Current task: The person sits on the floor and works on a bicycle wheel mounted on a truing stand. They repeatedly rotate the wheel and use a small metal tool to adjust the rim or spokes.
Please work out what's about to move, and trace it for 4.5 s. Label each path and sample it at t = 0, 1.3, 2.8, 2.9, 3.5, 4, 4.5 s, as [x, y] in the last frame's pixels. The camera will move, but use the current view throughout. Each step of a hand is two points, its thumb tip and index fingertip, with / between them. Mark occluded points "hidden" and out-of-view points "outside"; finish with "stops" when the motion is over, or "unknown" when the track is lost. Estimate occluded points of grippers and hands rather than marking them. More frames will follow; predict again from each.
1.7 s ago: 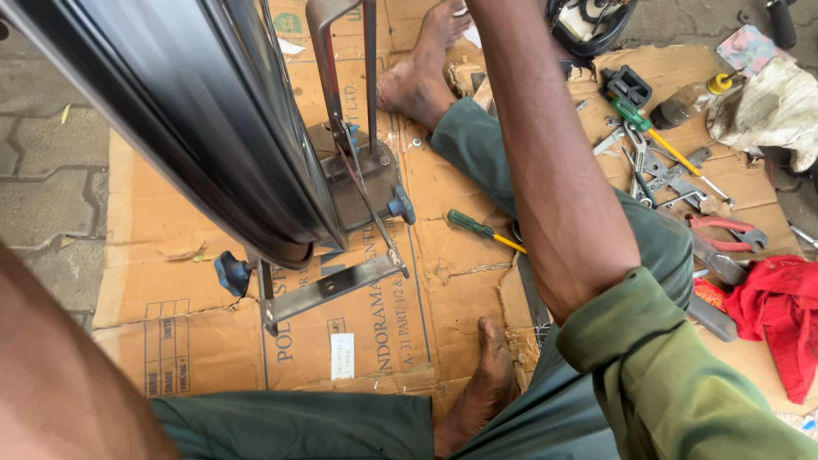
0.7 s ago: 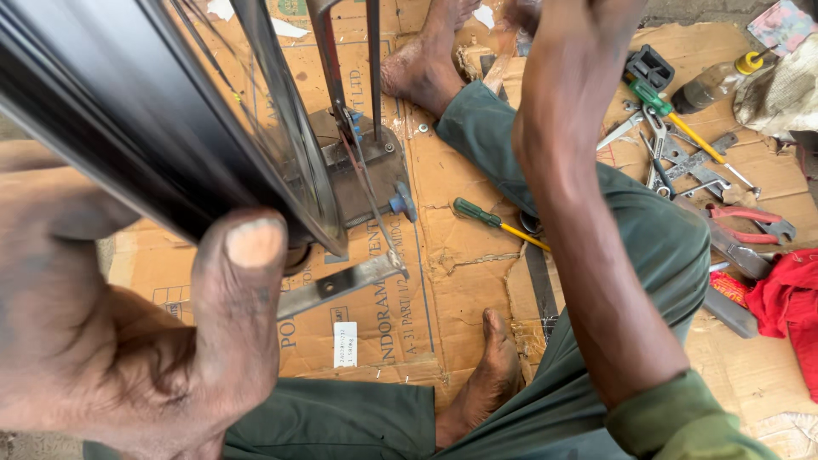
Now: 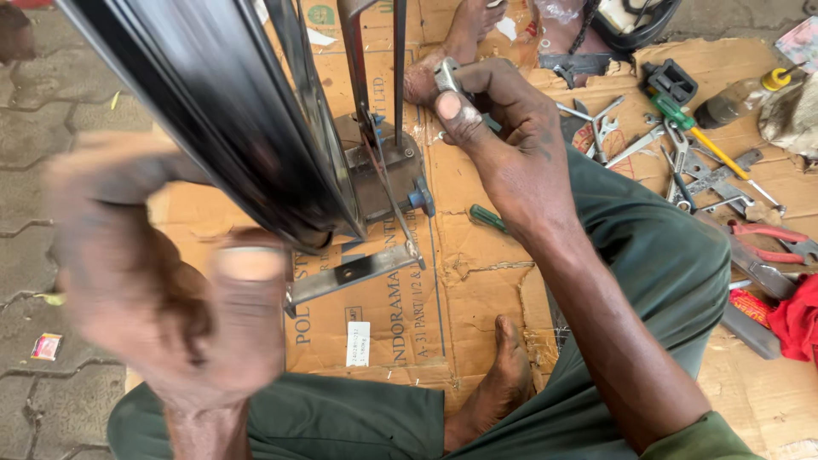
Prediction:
black bicycle wheel: [224, 109] [234, 41] outside [349, 1] [190, 55] [165, 53] [153, 23]
round metal spoke wrench: [447, 79] [353, 118] [452, 199] [430, 199] [348, 43] [259, 32] hidden
left hand: [277, 216]/[239, 184] [313, 223]/[303, 198] [375, 160]/[349, 123] [355, 159]/[331, 130] [239, 158]/[209, 129] [168, 84]/[138, 61] outside
right hand: [440, 103]/[439, 99] [365, 154]/[359, 68] [420, 3]/[430, 11] [421, 0]/[433, 5] [345, 76]/[365, 4] [261, 81]/outside outside

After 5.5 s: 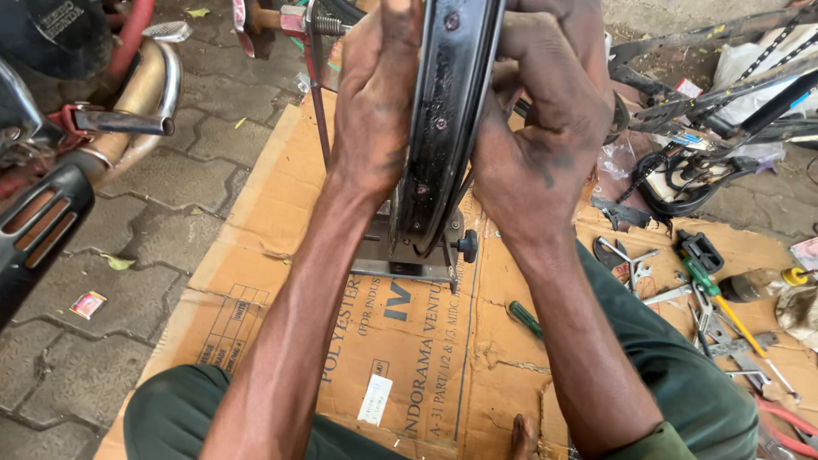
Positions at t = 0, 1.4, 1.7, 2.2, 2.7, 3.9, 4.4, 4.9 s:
black bicycle wheel: [445, 115] [443, 114] [454, 115] [446, 111] [453, 113] [439, 122] [421, 128] [407, 128]
round metal spoke wrench: hidden hidden hidden [517, 23] hidden [503, 44] [485, 106] [468, 162]
left hand: outside/[447, 46] [392, 13]/[408, 13] [427, 34]/[440, 8] [422, 148]/[405, 88] [439, 54]/[424, 7] [414, 37]/[407, 21] [331, 118]/[365, 163] [413, 191]/[382, 161]
right hand: [478, 57]/[475, 63] [476, 33]/[479, 7] [445, 58]/[470, 66] [499, 11]/outside [473, 41]/[456, 28] [502, 54]/[522, 26] [564, 31]/[562, 46] [625, 43]/[593, 62]

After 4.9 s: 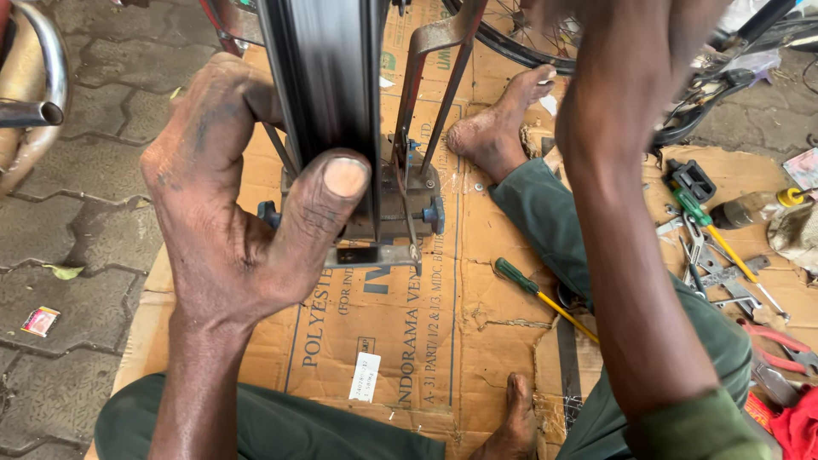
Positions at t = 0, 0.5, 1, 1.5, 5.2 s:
black bicycle wheel: [330, 96] [337, 96] [336, 100] [332, 102] [344, 128]
round metal spoke wrench: [422, 127] [413, 190] [407, 212] [413, 208] hidden
left hand: [344, 178]/[312, 140] [357, 165]/[346, 178] [351, 159]/[344, 176] [355, 157]/[342, 179] [331, 201]/[333, 191]
right hand: outside [416, 179]/[432, 184] [423, 203]/[420, 197] [415, 209]/[421, 203] unknown

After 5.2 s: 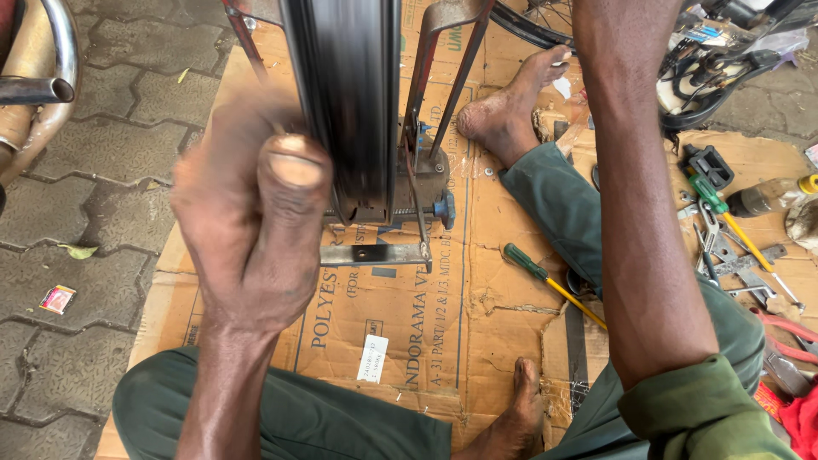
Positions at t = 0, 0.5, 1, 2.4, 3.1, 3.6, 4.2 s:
black bicycle wheel: [348, 102] [336, 99] [350, 70] [375, 66] [370, 57] [387, 54] [377, 69]
round metal spoke wrench: hidden hidden outside hidden [454, 2] [457, 14] hidden
left hand: [334, 178]/[337, 170] [370, 198]/[347, 164] [379, 215]/[365, 188] outside outside outside [335, 9]/outside

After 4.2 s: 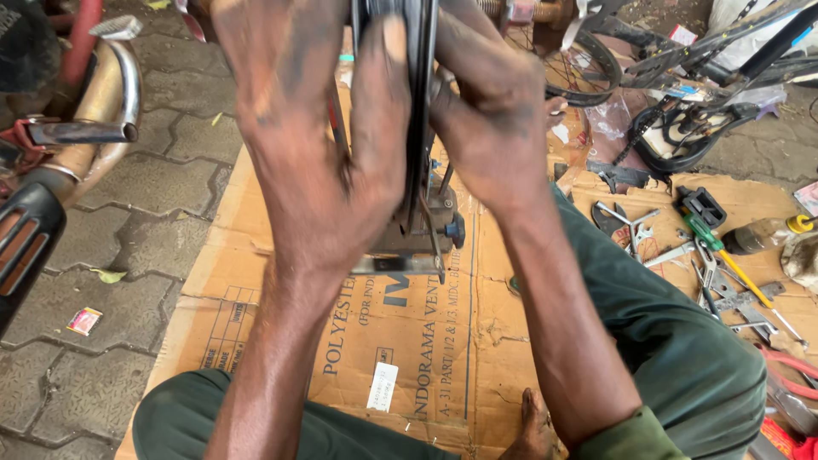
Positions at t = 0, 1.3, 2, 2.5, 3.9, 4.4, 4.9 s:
black bicycle wheel: [403, 109] [400, 104] [402, 104] [404, 107] [404, 101] [406, 103] [403, 84]
left hand: [374, 65]/[353, 2] outside/[363, 39] [380, 39]/outside [376, 30]/[348, 15] outside/[378, 22] outside/[387, 52] [391, 130]/[352, 50]
right hand: [414, 79]/[401, 22] [413, 38]/outside [412, 38]/[401, 10] [379, 26]/[375, 11] [417, 3]/outside [418, 45]/[417, 44] outside

